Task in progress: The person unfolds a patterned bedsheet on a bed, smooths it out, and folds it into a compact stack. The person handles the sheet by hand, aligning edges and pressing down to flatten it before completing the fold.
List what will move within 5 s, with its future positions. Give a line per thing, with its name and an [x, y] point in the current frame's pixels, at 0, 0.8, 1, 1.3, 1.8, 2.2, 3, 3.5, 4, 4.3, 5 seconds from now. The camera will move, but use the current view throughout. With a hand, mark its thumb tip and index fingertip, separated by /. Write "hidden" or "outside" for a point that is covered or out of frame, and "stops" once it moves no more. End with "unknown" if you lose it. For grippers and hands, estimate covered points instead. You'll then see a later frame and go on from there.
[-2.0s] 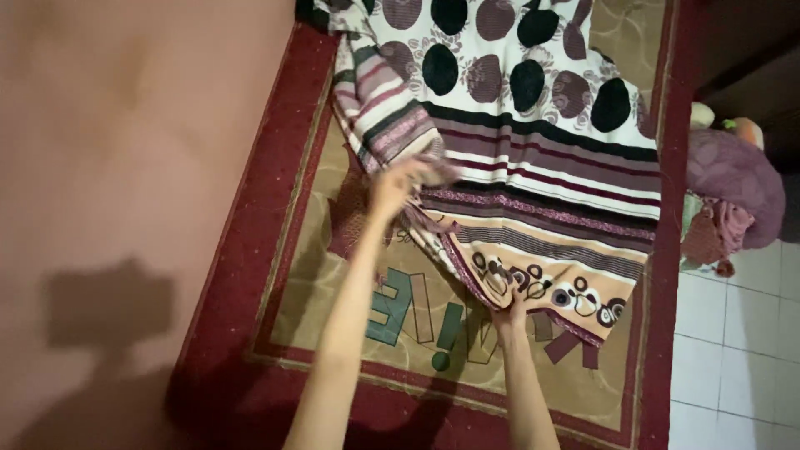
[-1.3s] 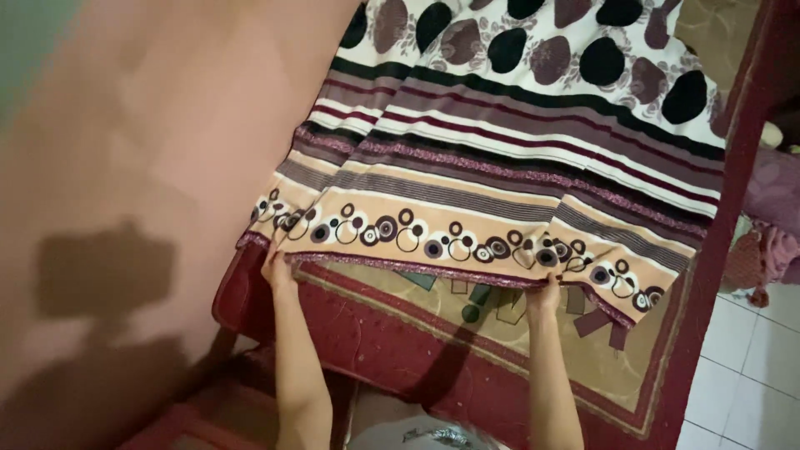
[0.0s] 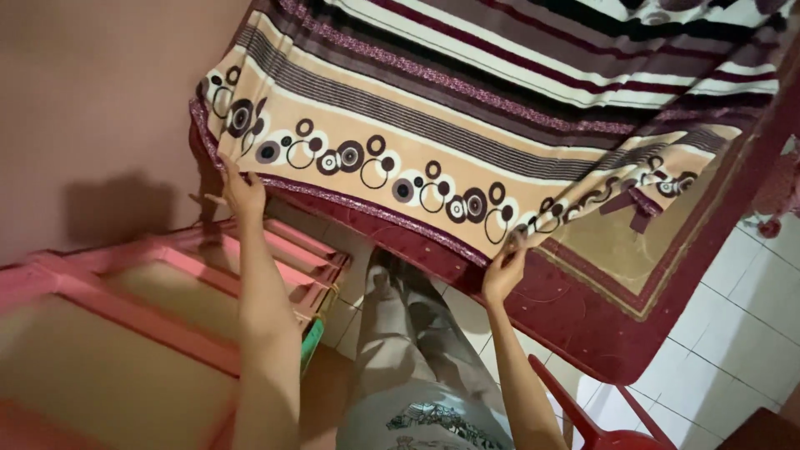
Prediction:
striped and dotted bedsheet: [469, 94] [446, 119] [442, 131] [411, 169] [392, 191] [421, 178] [473, 107] [445, 65] [412, 25] [382, 6] [372, 6]
left hand: [253, 175]/[219, 153] [273, 168]/[264, 165] [275, 176]/[266, 173] [231, 207]/[223, 207] [202, 217]/[161, 218] [201, 191]/[176, 196] [203, 175]/[175, 169] [151, 145]/[121, 132] [140, 170]/[132, 167] [113, 161]/[106, 170] [122, 140]/[119, 143]
right hand: [506, 248]/[521, 238] [514, 239]/[521, 227] [513, 252]/[519, 239] [485, 311]/[493, 297] [459, 349]/[480, 342] [454, 294]/[472, 285] [398, 182]/[406, 167] [320, 87]/[316, 77] [283, 10]/outside outside [239, 19]/[249, 9]

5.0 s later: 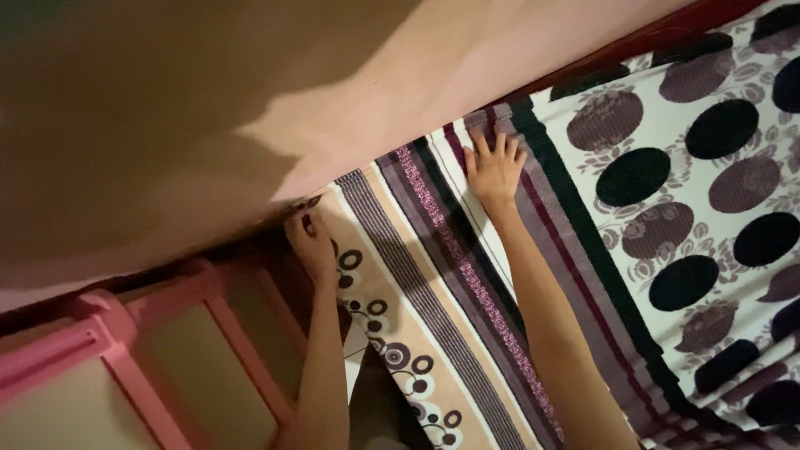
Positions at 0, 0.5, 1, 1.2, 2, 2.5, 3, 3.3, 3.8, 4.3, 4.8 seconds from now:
striped and dotted bedsheet: [600, 231] [601, 235] [601, 231] [595, 228] [650, 270] [704, 235] [716, 212] [720, 205] [702, 215] [692, 215] [673, 225]
left hand: [313, 213]/[309, 210] [309, 219]/[301, 211] [308, 206]/[304, 208] [307, 209]/[303, 214] [465, 173]/[464, 168] [615, 89]/[614, 76] [635, 48]/[635, 42] [653, 55]/[669, 43] [651, 72]/[665, 45] [624, 92]/[637, 59] [595, 100]/[604, 63]
right hand: [465, 148]/[476, 138] [483, 152]/[487, 136] [484, 128]/[486, 128] [480, 120]/[484, 117] [562, 146]/[567, 134] [635, 157]/[655, 141] [640, 148]/[662, 130] [642, 147]/[665, 130] [657, 159]/[660, 163] [671, 167]/[673, 172] [688, 162]/[696, 168]

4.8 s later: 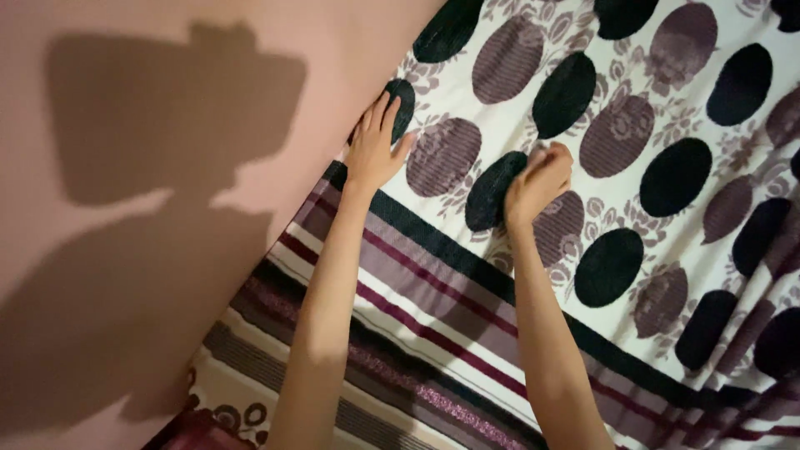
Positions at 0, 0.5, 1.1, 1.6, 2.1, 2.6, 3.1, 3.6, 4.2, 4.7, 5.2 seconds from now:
striped and dotted bedsheet: [556, 225] [564, 234] [560, 230] [546, 268] [544, 280] [541, 325] [523, 345] [505, 374] [500, 378] [498, 389] [502, 391]
left hand: [414, 135]/[399, 98] [437, 106]/[428, 65] [423, 129]/[410, 86] [371, 212]/[356, 175] [354, 242]/[336, 207] [368, 257]/[353, 224] [299, 306]/[275, 280] [242, 361]/[214, 353] [250, 396]/[245, 395] [257, 392]/[259, 396] [247, 399]/[242, 398]
right hand: [542, 150]/[554, 150] [564, 172]/[558, 172] [556, 159]/[560, 161] [495, 225]/[529, 203] [494, 266]/[500, 271] [472, 306]/[499, 292] [462, 343]/[481, 322] [458, 377]/[483, 359] outside outside outside

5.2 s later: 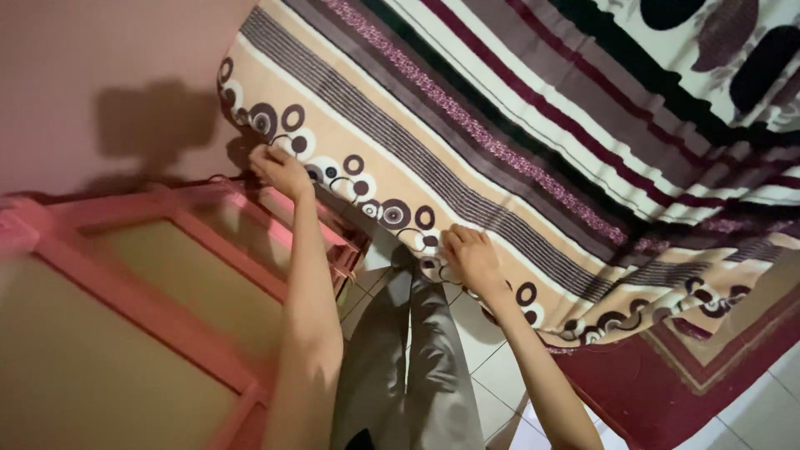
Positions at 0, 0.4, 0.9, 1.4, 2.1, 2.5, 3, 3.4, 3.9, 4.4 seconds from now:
striped and dotted bedsheet: [531, 144] [526, 142] [532, 115] [575, 104] [583, 103] [553, 124] [526, 153] [523, 169] [521, 178] [527, 208]
left hand: [270, 146]/[265, 145] [271, 126]/[249, 122] [424, 53]/[404, 17] [545, 29]/outside [535, 41]/outside [519, 145]/[521, 106] [492, 200]/[495, 168] [477, 210]/[481, 180] [459, 233]/[464, 206] [461, 234]/[464, 208]
right hand: [441, 253]/[445, 246] [439, 257]/[443, 254] [620, 153]/[628, 149] [706, 140]/[715, 138] [725, 179]/[750, 174] [690, 231]/[699, 228] [620, 278]/[637, 262] [632, 300]/[655, 293] [627, 324]/[668, 335] [635, 371]/[660, 375]

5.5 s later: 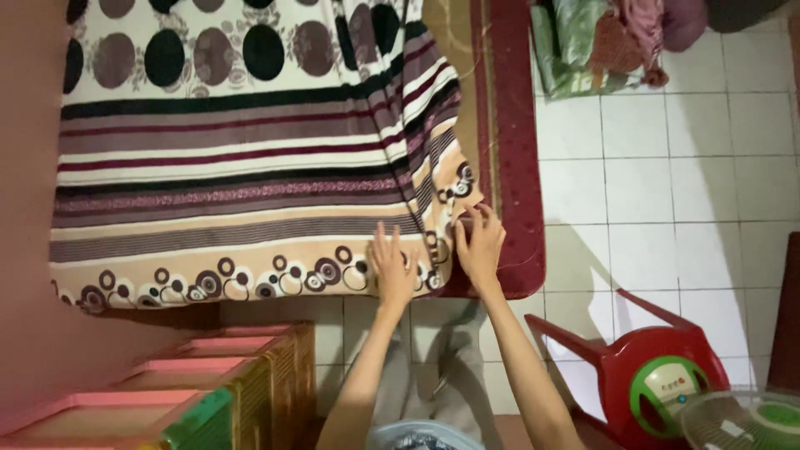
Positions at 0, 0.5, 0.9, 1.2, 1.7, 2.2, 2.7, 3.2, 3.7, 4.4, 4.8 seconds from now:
striped and dotted bedsheet: [256, 150] [226, 161] [226, 161] [226, 161] [226, 161] [226, 161] [226, 161] [226, 161] [226, 161] outside outside
left hand: [415, 252]/[395, 227] [530, 190]/[507, 168] [591, 118]/[570, 90] [597, 37]/[572, 13] outside outside outside outside outside outside outside
right hand: [458, 222]/[467, 206] [564, 165]/[569, 139] [624, 102]/[627, 72] [647, 7]/outside outside outside outside outside outside outside outside

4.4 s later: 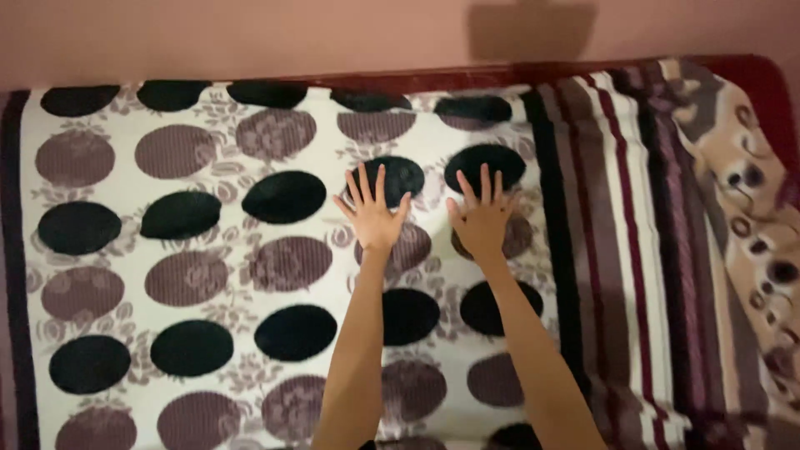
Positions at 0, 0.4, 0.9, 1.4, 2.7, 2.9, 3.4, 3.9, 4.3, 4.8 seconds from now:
striped and dotted bedsheet: [350, 269] [337, 234] [366, 218] [362, 228] [419, 211] [423, 212] [446, 211] [485, 202] [541, 194] [563, 187]
left hand: [408, 194]/[380, 165] [391, 143]/[365, 118] [353, 102]/[351, 98] [409, 124]/[398, 100] [410, 131]/[394, 119] [410, 131]/[389, 118] [406, 103]/[391, 87] [489, 78]/[491, 62] [549, 95]/[548, 74] [547, 96]/[539, 73]
right hand: [450, 200]/[459, 172] [447, 154]/[457, 138] [450, 148]/[460, 126] [452, 149]/[455, 147] [536, 78]/[549, 62] [556, 90]/[560, 80] [608, 101]/[609, 85] [616, 94]/[617, 76] [647, 94]/[650, 74] [782, 84]/[780, 76]

